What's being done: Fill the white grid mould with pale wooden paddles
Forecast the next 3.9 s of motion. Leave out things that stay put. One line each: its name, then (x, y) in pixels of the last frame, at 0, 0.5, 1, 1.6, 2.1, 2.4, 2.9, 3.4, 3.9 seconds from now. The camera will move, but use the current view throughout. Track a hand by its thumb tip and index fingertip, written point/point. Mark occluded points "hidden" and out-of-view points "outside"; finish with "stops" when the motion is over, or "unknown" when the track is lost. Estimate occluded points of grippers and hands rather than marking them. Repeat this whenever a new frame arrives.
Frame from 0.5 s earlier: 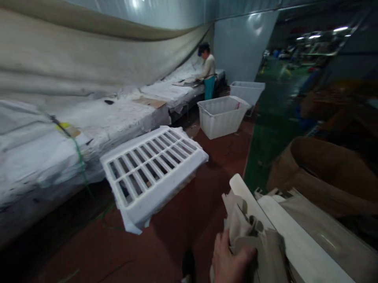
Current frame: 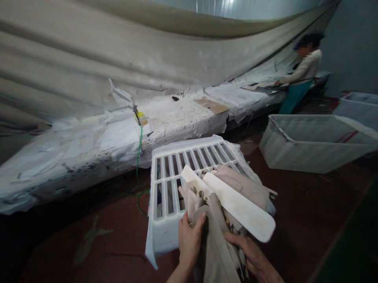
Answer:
bundle of beige pieces with pale paddles: (227, 220) (214, 199) (211, 179) stops
pale paddle with beige flap: (200, 185) (199, 173) (194, 172) (189, 172) (170, 147) (157, 151) (154, 162) (155, 163) (156, 165)
pale paddle with beige flap: (239, 206) (224, 182) (232, 183) stops
left hand: (203, 215)/(190, 212) (204, 200)/(198, 195) (180, 203)/(181, 203) (142, 197)/(144, 199) (149, 199)/(151, 196) (148, 194)/(149, 190) (148, 188)/(150, 186) stops
right hand: (228, 236)/(223, 236) (227, 186)/(229, 185) (199, 171)/(199, 169) (192, 171)/(192, 170) (169, 145)/(173, 146) (157, 150)/(160, 151) (154, 159)/(156, 161) (156, 161)/(158, 163) (157, 163)/(159, 165)

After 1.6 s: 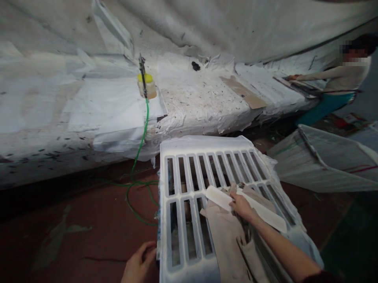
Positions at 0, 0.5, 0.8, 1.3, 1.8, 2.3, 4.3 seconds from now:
pale paddle with beige flap: (224, 201) (212, 166) (185, 164) (173, 178) (171, 174) (170, 175) hidden
pale paddle with beige flap: (264, 212) (264, 212) (264, 212) (264, 212) (264, 212) (264, 212) (250, 205)
left hand: (155, 250)/(157, 246) (161, 237)/(161, 226) (158, 228)/(158, 216) (158, 216)/(159, 208) (158, 211)/(159, 207) (159, 211)/(159, 207) unknown
right hand: (232, 203)/(230, 199) (214, 163)/(216, 164) (186, 162)/(189, 163) (174, 173)/(176, 176) (172, 170)/(174, 173) (171, 171)/(174, 174) (267, 210)/(264, 207)

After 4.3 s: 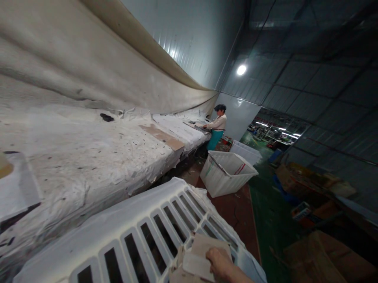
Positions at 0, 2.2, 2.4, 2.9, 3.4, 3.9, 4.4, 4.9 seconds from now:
pale paddle with beige flap: (204, 258) outside (121, 281) outside outside outside outside outside
right hand: (214, 270)/(210, 267) outside outside outside outside outside outside outside

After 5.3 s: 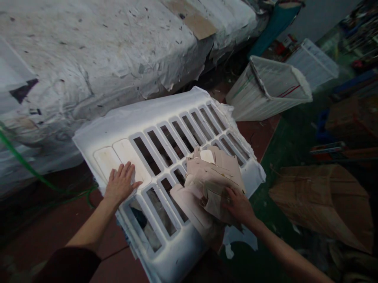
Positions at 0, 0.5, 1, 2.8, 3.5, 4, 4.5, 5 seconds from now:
pale paddle with beige flap: (221, 197) (222, 223) (177, 186) (152, 153) (146, 155) stops
left hand: (139, 181)/(132, 166) (156, 179)/(151, 171) (174, 189)/(175, 179) unknown
right hand: (226, 203)/(225, 189) (238, 210)/(230, 208) (185, 178)/(176, 175) (149, 156)/(153, 153) (140, 156)/(147, 155) (143, 156)/(150, 156) (147, 157)/(153, 156) (148, 157)/(155, 160)

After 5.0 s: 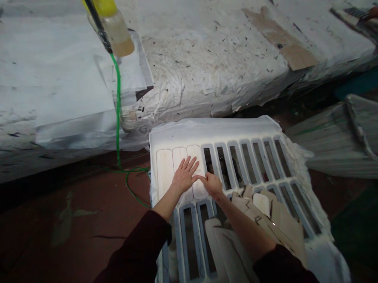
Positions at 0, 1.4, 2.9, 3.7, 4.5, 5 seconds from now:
pale paddle with beige flap: hidden (239, 266) (239, 266) outside (255, 249) (254, 245)
left hand: (201, 177)/(200, 162) (208, 195)/(208, 180) (205, 196)/(205, 179) (216, 214)/(216, 199) outside/(246, 261) outside/(256, 258)
right hand: (200, 175)/(205, 181) (281, 220)/(288, 225) outside/(226, 269) outside (268, 257)/(256, 233) (264, 237)/(250, 220)

